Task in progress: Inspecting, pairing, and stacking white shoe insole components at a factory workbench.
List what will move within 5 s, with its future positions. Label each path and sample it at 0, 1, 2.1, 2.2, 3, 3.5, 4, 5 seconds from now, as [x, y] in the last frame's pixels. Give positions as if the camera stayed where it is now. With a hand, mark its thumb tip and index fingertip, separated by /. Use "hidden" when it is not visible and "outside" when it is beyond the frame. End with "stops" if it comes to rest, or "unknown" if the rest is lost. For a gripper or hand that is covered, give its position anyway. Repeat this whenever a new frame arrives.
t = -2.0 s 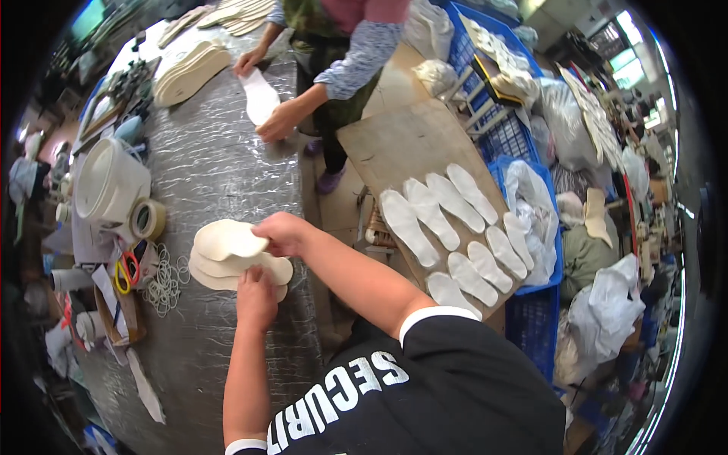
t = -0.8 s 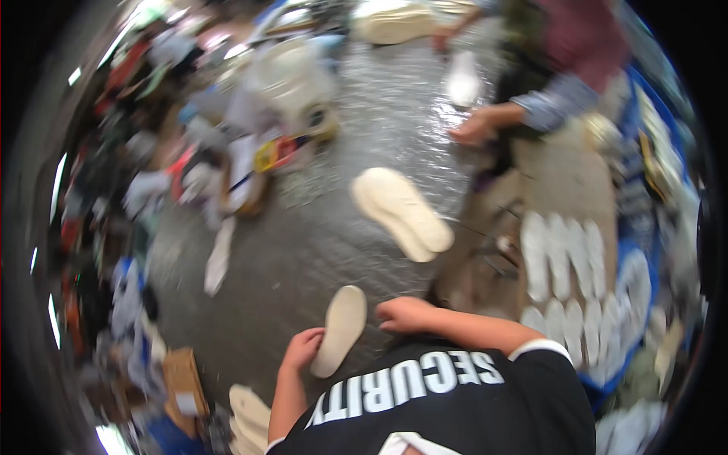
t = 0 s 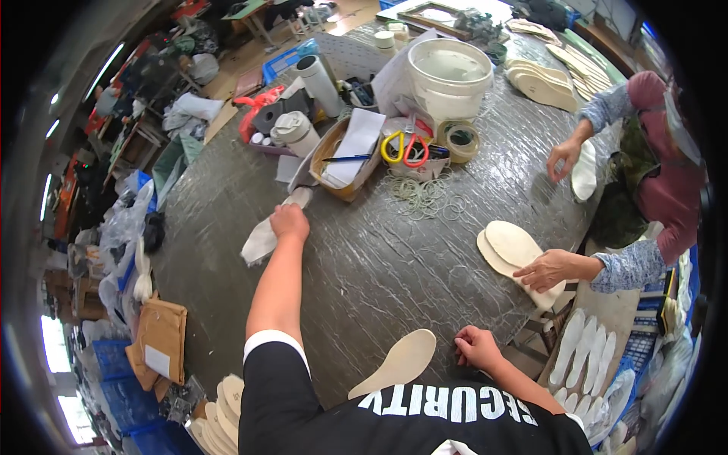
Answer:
cream insole marked 47: [397, 364] [382, 355] [378, 364] [381, 369] [411, 407] [354, 388] [352, 369] [352, 370]
white fleece insole liner: [273, 229] [306, 313] [346, 325] [340, 330] [349, 342] stops
left hand: [298, 217]/[293, 216] [304, 324]/[306, 316] [306, 342]/[315, 328] [307, 351]/[317, 338] [373, 411]/[367, 377] [362, 413]/[334, 384] [366, 390]/[333, 367] [352, 396]/[343, 363]
right hand: [455, 343]/[455, 343] [406, 335]/[412, 326] [405, 343]/[409, 328] [412, 352]/[413, 338] [437, 370]/[441, 371] [404, 347]/[396, 330] [393, 321]/[390, 326] [434, 335]/[428, 323]

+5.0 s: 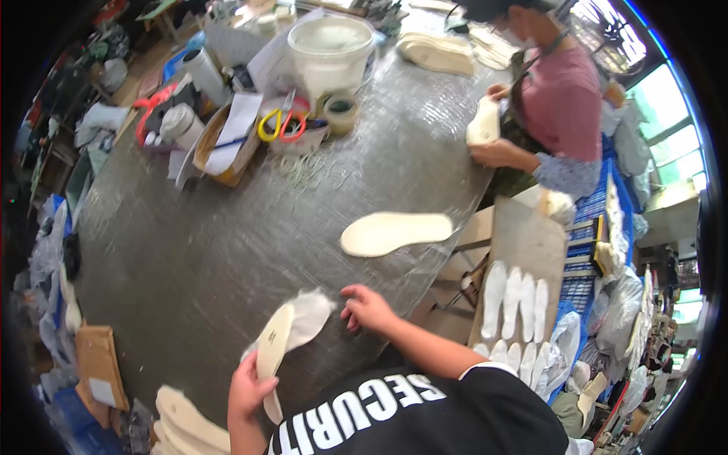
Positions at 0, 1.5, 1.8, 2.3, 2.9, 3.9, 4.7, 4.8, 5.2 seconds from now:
cream insole marked 47: [271, 353] [288, 331] [290, 331] [290, 331] [290, 332] [291, 324] [291, 319] stops
left hand: [275, 380]/[260, 348] [279, 361]/[266, 321] [281, 360]/[266, 321] [290, 359]/[270, 318] [258, 368]/[255, 354] [264, 352]/[265, 350] stops
right hand: [347, 304]/[340, 294] [338, 315]/[328, 305] [337, 316]/[328, 309] [320, 345]/[297, 305] [292, 364]/[263, 331] [277, 330]/[267, 327] [280, 325]/[270, 320] stops

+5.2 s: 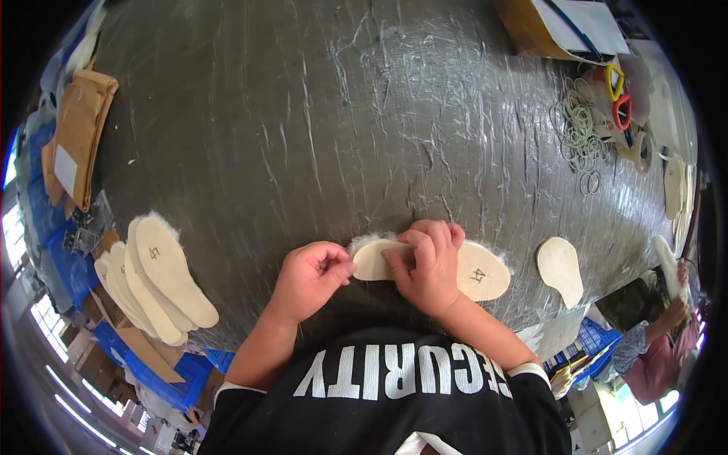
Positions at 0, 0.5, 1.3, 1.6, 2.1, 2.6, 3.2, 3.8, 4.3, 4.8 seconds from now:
cream insole marked 47: [430, 265] [414, 266] [407, 281] [406, 286] [404, 286] [411, 284] [409, 265] [406, 295] [407, 305] [408, 319]
white fleece insole liner: [384, 238] [406, 243] [405, 268] [404, 275] [403, 276] [406, 269] [413, 287] [392, 309] [403, 322] [406, 332]
left hand: [344, 261]/[347, 263] [338, 271]/[312, 270] [383, 270]/[381, 269] [388, 281]/[386, 279] [386, 289]/[386, 284] [392, 293]/[393, 270] [380, 258]/[385, 256] [364, 295]/[370, 297] [387, 317]/[389, 312] [391, 327]/[397, 322]
right hand: [393, 254]/[401, 239] [439, 265]/[448, 248] [412, 296]/[421, 288] [413, 296]/[423, 283] [411, 292]/[419, 279] [422, 280]/[426, 256] [457, 296]/[474, 232] [435, 306]/[442, 282] [425, 308]/[427, 304] [418, 321]/[418, 315]

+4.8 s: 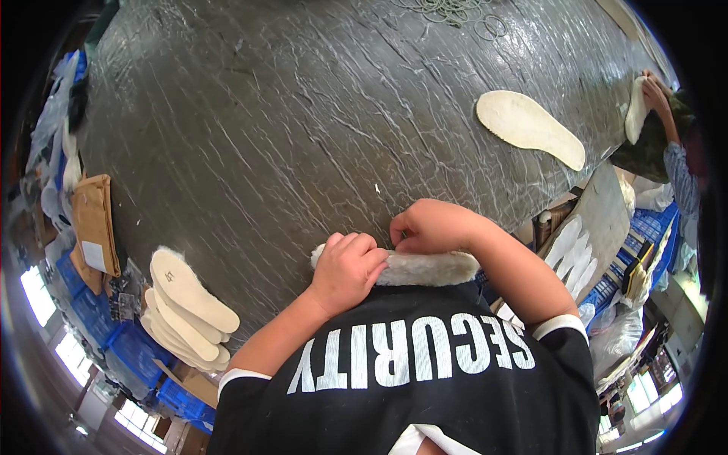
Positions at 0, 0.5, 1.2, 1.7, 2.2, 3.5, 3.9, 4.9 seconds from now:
cream insole marked 47: [392, 253] [395, 254] [398, 262] [398, 259] [396, 266] [387, 265] [390, 264] [373, 257]
white fleece insole liner: [404, 270] [409, 272] [409, 278] [405, 277] [402, 279] [390, 277] [390, 278] [373, 271]
left hand: [380, 266]/[381, 258] [389, 271]/[389, 267] [387, 274]/[392, 270] [388, 271]/[392, 266] [380, 280]/[381, 272] [374, 279]/[375, 271] [377, 270]/[378, 267] [341, 262]/[338, 251]
right hand: [403, 249]/[405, 245] [405, 255]/[407, 254] [406, 260]/[407, 258] [412, 280]/[405, 264] [419, 284]/[404, 267] [403, 277]/[407, 268] [402, 277]/[392, 262] [394, 273]/[396, 260]

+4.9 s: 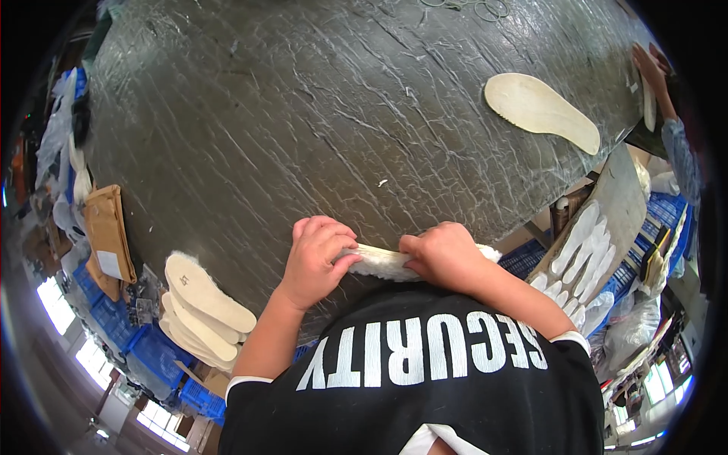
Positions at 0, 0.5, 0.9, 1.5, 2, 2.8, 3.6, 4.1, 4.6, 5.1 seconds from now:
cream insole marked 47: [387, 251] [387, 251] [396, 245] [403, 196] [397, 215] [420, 251] [403, 243] [418, 258] [428, 273] [425, 272]
white fleece insole liner: [388, 266] [388, 265] [396, 256] [396, 173] [393, 202] [416, 233] [423, 260] [426, 267] [438, 284] [435, 285]
left hand: [355, 258]/[351, 248] [356, 253]/[352, 248] [355, 254]/[357, 240] [390, 231]/[366, 190] [383, 230]/[371, 208] [398, 253]/[394, 236] [378, 230]/[385, 222] [407, 273]/[418, 251] [413, 307]/[431, 279] [405, 302]/[419, 280]
right hand: [410, 267]/[411, 254] [410, 267]/[410, 254] [428, 256]/[423, 244] [407, 223]/[403, 172] [410, 218]/[408, 187] [443, 246]/[442, 223] [457, 259]/[432, 176] [454, 254]/[449, 200] [467, 249]/[469, 244] [468, 261]/[465, 242]

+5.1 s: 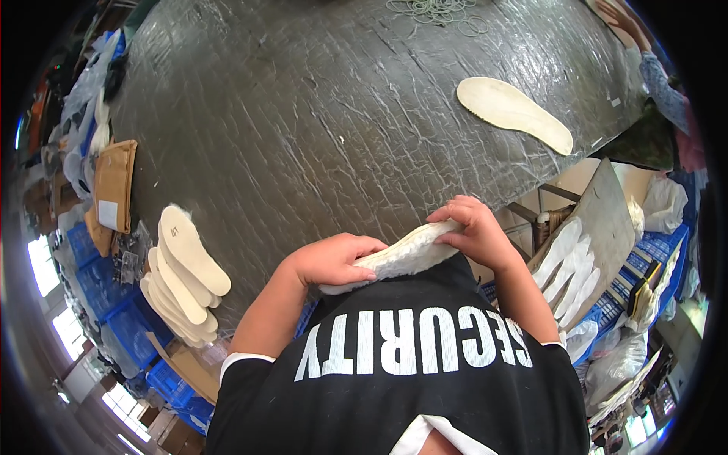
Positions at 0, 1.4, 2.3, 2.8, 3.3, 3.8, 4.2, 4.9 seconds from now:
cream insole marked 47: [392, 248] [391, 244] [388, 245] [383, 250] [364, 266] [270, 224] [189, 248] [216, 249]
white fleece insole liner: [402, 262] [414, 257] [417, 256] [414, 257] [403, 262] [301, 221] hidden hidden
plain cream insole: [514, 113] [514, 113] [514, 113] [514, 113] [515, 112] [515, 111] [516, 111] [418, 138]
left hand: [370, 274]/[387, 258] [390, 248]/[390, 244] [384, 256]/[384, 253] [384, 253]/[386, 251] [385, 253]/[384, 247] [252, 268]/[253, 259] [206, 269]/[195, 264] [381, 160]/[376, 148]
right hand: [436, 242]/[433, 222] [402, 240]/[410, 237] [397, 247]/[401, 241] [403, 247]/[403, 247] [403, 249]/[410, 242] [377, 210]/[364, 170] [524, 125]/[532, 107] [525, 234]/[528, 231]

